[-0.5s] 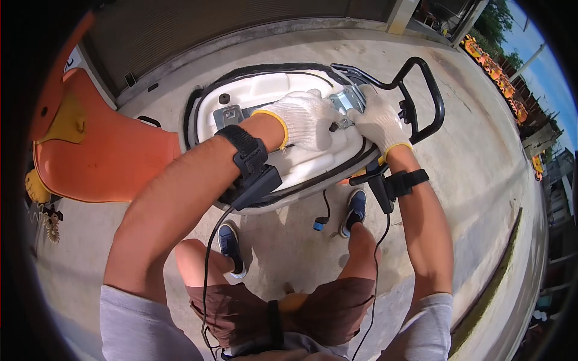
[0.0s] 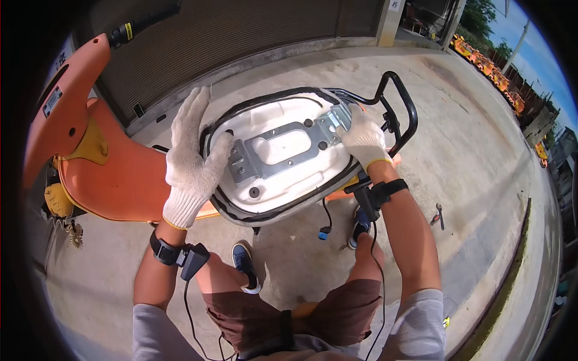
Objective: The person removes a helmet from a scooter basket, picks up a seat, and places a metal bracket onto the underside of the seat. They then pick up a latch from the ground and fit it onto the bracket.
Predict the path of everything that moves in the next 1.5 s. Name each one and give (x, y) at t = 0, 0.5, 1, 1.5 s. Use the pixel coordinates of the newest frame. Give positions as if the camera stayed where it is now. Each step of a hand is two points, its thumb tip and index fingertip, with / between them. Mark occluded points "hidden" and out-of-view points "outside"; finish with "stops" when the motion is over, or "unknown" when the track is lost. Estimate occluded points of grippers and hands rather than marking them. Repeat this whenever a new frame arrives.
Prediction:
scooter seat with white underside and metal bracket: (282, 153) (274, 163) (274, 162) (260, 277)
left hand: (227, 137)/(206, 92) (215, 187)/(221, 179) (221, 211)/(235, 195) (206, 312)/(201, 295)
right hand: (340, 129)/(352, 111) (337, 131)/(351, 117) (337, 133)/(357, 116) (317, 276)/(335, 265)

